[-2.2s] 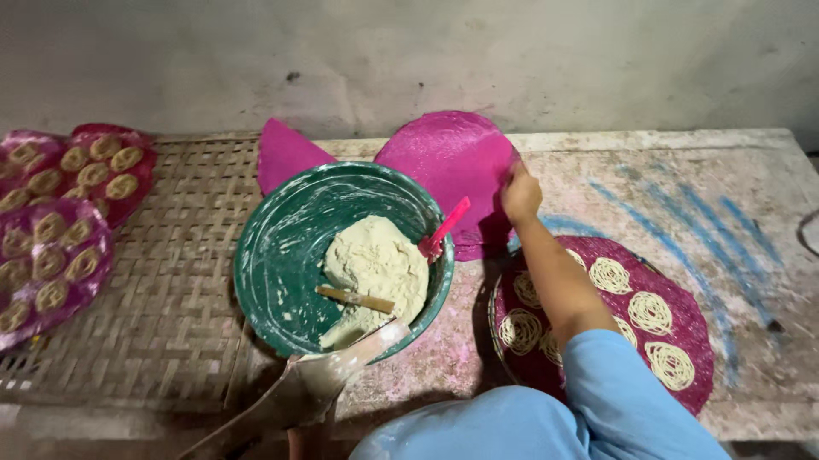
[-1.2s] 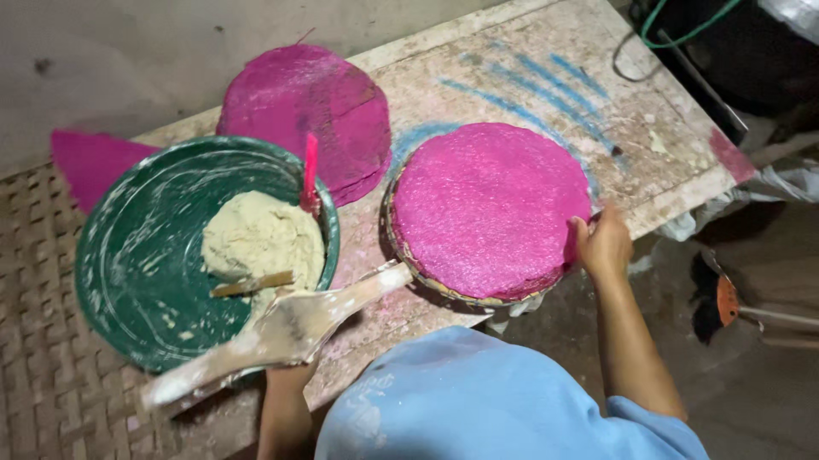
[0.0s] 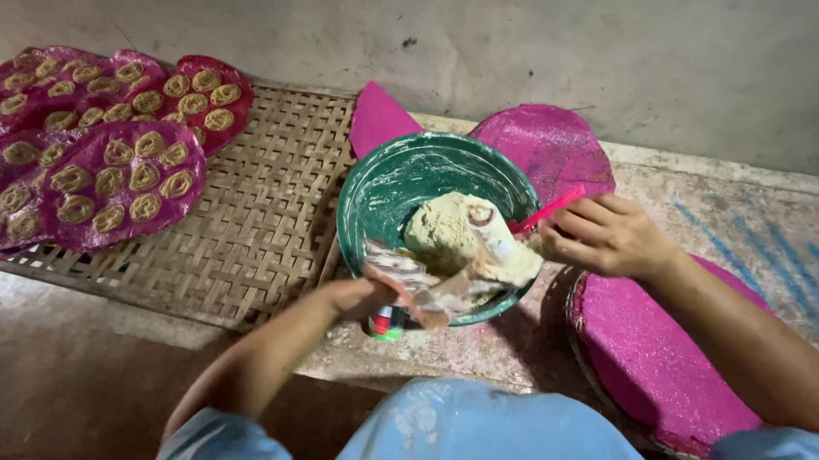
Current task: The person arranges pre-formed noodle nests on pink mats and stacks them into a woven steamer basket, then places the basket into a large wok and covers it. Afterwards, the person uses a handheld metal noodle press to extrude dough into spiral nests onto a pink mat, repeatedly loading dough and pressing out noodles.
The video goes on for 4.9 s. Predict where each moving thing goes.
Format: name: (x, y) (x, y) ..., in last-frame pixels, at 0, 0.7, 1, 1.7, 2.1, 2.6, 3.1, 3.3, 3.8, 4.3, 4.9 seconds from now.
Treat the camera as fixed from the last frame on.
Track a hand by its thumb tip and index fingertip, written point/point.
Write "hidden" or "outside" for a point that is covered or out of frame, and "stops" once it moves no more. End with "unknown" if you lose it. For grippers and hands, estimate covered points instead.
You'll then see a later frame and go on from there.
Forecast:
handheld noodle press: (448, 275) (399, 224) (380, 224) (358, 246) (381, 234) (392, 206) (450, 219) (422, 220) (368, 252) (382, 256) (402, 252)
flat wooden spatula: (442, 269) (442, 269) (442, 269) (500, 202) (482, 183) (502, 213) (462, 197) (458, 238) (470, 252) (467, 304) (475, 254)
left hand: (407, 291)/(416, 308) (424, 232)/(415, 214) (400, 226)/(387, 201) (356, 282)/(367, 260) (383, 269)/(393, 247) (416, 237)/(421, 232) (472, 247)/(464, 223) (450, 244)/(448, 221) (392, 246)/(378, 233) (402, 245)/(388, 229) (425, 266)/(414, 214)
right hand: (548, 240)/(546, 231) (450, 236)/(451, 215) (460, 239)/(434, 217) (542, 212)/(528, 213) (532, 209)/(496, 177) (524, 228)/(514, 208) (473, 237)/(463, 231) (475, 239)/(467, 225) (508, 260)/(478, 249) (485, 324)/(492, 318) (511, 256)/(494, 246)

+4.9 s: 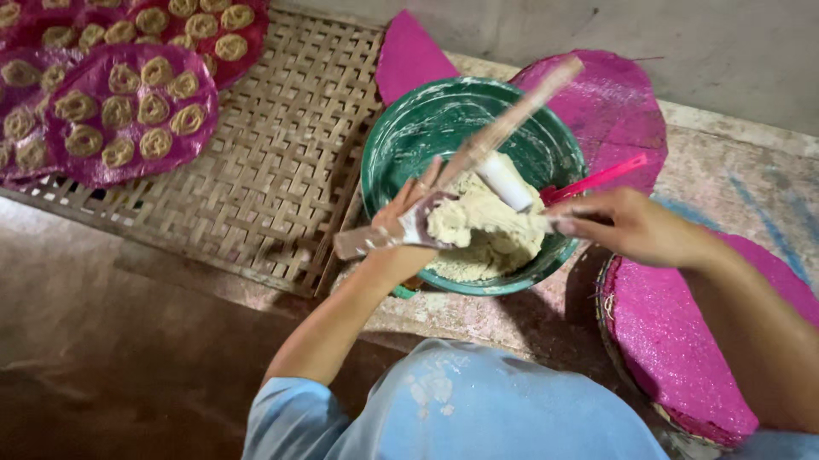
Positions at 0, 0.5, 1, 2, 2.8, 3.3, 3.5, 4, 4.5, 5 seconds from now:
handheld noodle press: (433, 215) (429, 203) (429, 205) (431, 164) (641, 310) (777, 385) outside (750, 362) (743, 349) (760, 341)
flat wooden spatula: (514, 224) (504, 216) (491, 210) (485, 183) (464, 242) stops
left hand: (456, 231)/(449, 173) (442, 222)/(443, 191) (458, 222)/(454, 161) (449, 178)/(440, 128) (595, 341)/(617, 302) (713, 390)/(731, 364) (797, 420)/outside (651, 255)/(677, 261) (656, 237)/(673, 250) (671, 233)/(699, 241)
right hand: (558, 230)/(538, 217) (574, 222)/(541, 210) (565, 224)/(549, 210) (505, 211)/(498, 183) outside outside outside/(797, 437) (810, 407)/(760, 438) (793, 396)/(768, 436) (794, 385)/(776, 415)

